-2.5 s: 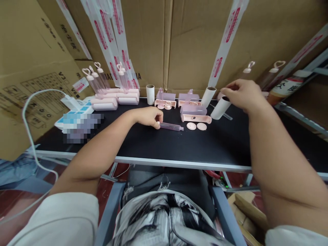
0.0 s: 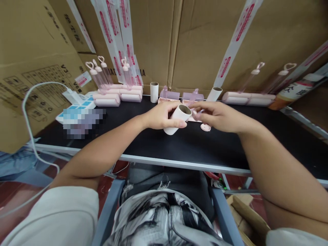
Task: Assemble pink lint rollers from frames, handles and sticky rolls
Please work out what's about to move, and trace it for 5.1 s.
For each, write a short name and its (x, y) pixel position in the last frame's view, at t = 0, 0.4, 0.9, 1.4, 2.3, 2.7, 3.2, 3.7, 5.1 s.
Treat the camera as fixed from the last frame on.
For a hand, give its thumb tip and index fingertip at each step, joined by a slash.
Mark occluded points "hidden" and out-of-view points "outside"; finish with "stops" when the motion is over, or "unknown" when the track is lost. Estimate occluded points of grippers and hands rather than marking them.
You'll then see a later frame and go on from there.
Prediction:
white sticky roll: (177, 120) (177, 121) (177, 121) (178, 114) (175, 111) (175, 111) (173, 102) (174, 97) (178, 99)
round pink end cap: (194, 113) (189, 110) (186, 108) (185, 98) hidden hidden hidden hidden hidden
round pink end cap: (206, 127) (206, 127) (206, 127) (205, 127) (205, 127) (204, 130) (192, 127) (195, 105) hidden
left hand: (188, 129)/(184, 116) (190, 130)/(185, 118) (189, 127)/(187, 107) (189, 112)/(182, 90) (185, 101)/(180, 94) (185, 101)/(180, 94) (178, 84)/(173, 87) (176, 80)/(171, 89) (182, 87)/(172, 90)
right hand: (192, 117)/(188, 114) (190, 113)/(192, 110) (189, 116)/(190, 112) (191, 118)/(199, 82) (203, 130)/(206, 127) (202, 128)/(201, 122) (191, 130)/(186, 128) (191, 112)/(197, 117) (184, 115)/(190, 98)

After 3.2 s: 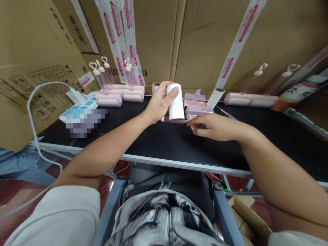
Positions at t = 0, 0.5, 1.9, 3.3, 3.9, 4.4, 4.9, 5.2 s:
white sticky roll: (175, 103) (177, 97) (181, 99) (183, 107) (186, 111) (184, 110) (183, 115) (182, 117)
pink roller frame: (194, 117) (194, 117) (194, 117) (198, 113) (193, 118) (188, 119) (188, 122) (186, 125)
round pink end cap: (194, 128) (198, 106) hidden hidden hidden hidden hidden hidden
left hand: (181, 85)/(175, 87) (179, 81)/(174, 89) (185, 88)/(174, 91) (192, 97)/(183, 96) (197, 109)/(189, 100) (187, 121)/(189, 94) (183, 125)/(189, 102) (181, 130)/(193, 107)
right hand: (193, 131)/(188, 129) (194, 112)/(200, 118) (187, 115)/(192, 98) (192, 111)/(196, 104) (189, 115)/(192, 108) (191, 116)/(192, 108) (195, 117)/(187, 107) (196, 116)/(189, 113)

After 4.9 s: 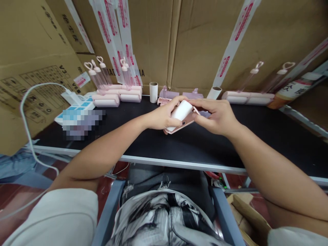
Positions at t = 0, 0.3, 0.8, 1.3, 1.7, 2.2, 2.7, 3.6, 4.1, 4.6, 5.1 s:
translucent handle with pink heart loop: (172, 120) (172, 120) (172, 120) (172, 120) (172, 120) (172, 120) (172, 119) (178, 118) (217, 105) stops
white sticky roll: (180, 114) (179, 116) (179, 118) (178, 116) (181, 114) (169, 93) (166, 92) (161, 87) (168, 95) stops
pink roller frame: (184, 122) (183, 124) (183, 127) (182, 123) (184, 122) (177, 97) (176, 95) (171, 90) (177, 98) stops
left hand: (181, 125)/(186, 102) (179, 130)/(190, 106) (178, 132)/(190, 106) (173, 130)/(192, 104) (176, 131)/(196, 103) (176, 101)/(175, 79) (175, 102)/(173, 78) (172, 94)/(169, 74) (177, 102)/(177, 84) (178, 104)/(177, 85) (181, 105)/(178, 86)
right hand: (192, 116)/(184, 107) (193, 116)/(186, 113) (193, 116)/(185, 109) (191, 119)/(189, 106) (194, 117)/(192, 99) (181, 124)/(178, 114) (182, 120)/(183, 120) (180, 125)/(179, 120) (200, 110)/(199, 99) (196, 111)/(200, 101) (198, 111)/(202, 103)

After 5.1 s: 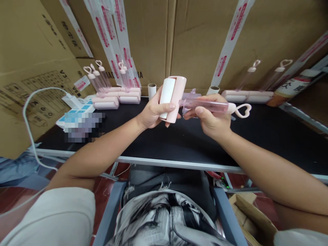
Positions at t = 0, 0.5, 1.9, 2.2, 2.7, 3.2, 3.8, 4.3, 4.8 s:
translucent handle with pink heart loop: (213, 107) (214, 108) (201, 90) (201, 89) (195, 92) (184, 134) (187, 142) (188, 143) (191, 145)
white sticky roll: (166, 97) (168, 97) (169, 71) (170, 71) (170, 71) (190, 103) (194, 109) (191, 110) (192, 111)
pink roller frame: (176, 100) (178, 100) (178, 76) (179, 76) (178, 76) (187, 114) (188, 121) stops
left hand: (178, 106)/(175, 87) (180, 107)/(175, 87) (155, 84)/(169, 73) (156, 86)/(170, 72) (164, 86)/(160, 65) (180, 108)/(184, 96) (182, 112)/(190, 102) (181, 112)/(184, 106) (179, 116)/(181, 108)
right hand: (195, 111)/(199, 103) (195, 113)/(198, 103) (209, 96)/(206, 89) (210, 96)/(207, 89) (199, 103)/(201, 96) (195, 115)/(198, 112) (189, 117)/(184, 103) (187, 116)/(182, 105) (186, 117)/(183, 107)

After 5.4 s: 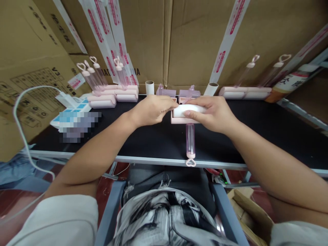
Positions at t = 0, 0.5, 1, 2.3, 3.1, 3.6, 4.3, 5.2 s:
translucent handle with pink heart loop: (191, 143) (190, 144) (207, 154) (193, 145) (198, 141) (201, 150) (206, 155) (206, 154)
white sticky roll: (190, 111) (190, 111) (194, 114) (190, 113) (196, 109) (193, 117) (193, 123) (195, 122)
pink roller frame: (187, 120) (186, 122) (191, 126) (186, 123) (191, 120) (190, 128) (190, 135) (192, 135)
left hand: (170, 108)/(178, 110) (175, 103)/(178, 106) (180, 113)/(176, 111) (170, 106)/(171, 111) (180, 104)/(176, 104) (182, 116)/(173, 114) (186, 123)/(175, 122) (186, 123)/(176, 121)
right hand: (183, 114)/(182, 107) (184, 116)/(182, 108) (189, 117)/(184, 115) (184, 118)/(181, 109) (189, 117)/(188, 106) (188, 124)/(186, 115) (189, 130)/(185, 121) (192, 130)/(186, 121)

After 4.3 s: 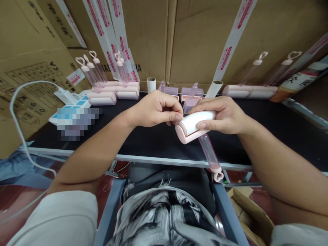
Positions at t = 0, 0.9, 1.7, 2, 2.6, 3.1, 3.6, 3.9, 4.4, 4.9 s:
translucent handle with pink heart loop: (211, 156) (211, 156) (197, 142) (197, 144) (198, 144) (199, 146) (200, 146) (201, 146) (209, 152) (212, 151)
white sticky roll: (198, 122) (200, 121) (198, 107) (197, 110) (198, 110) (197, 113) (198, 113) (199, 113) (200, 119) (199, 121)
pink roller frame: (194, 135) (196, 134) (192, 119) (192, 122) (193, 122) (192, 125) (193, 125) (193, 125) (196, 131) (195, 133)
left hand: (190, 123)/(178, 121) (191, 123)/(179, 120) (182, 101)/(191, 102) (182, 105)/(192, 106) (184, 105)/(192, 105) (186, 110)/(192, 112) (182, 112)/(187, 111) (183, 106)/(182, 108) (177, 115)/(176, 119) (175, 123)/(173, 124)
right hand: (193, 129)/(188, 120) (196, 130)/(190, 120) (191, 114)/(191, 104) (190, 115)/(190, 105) (192, 116)/(188, 106) (190, 120)/(187, 108) (191, 122)/(189, 109) (192, 122)/(189, 108) (196, 127)/(191, 116) (196, 131)/(192, 119)

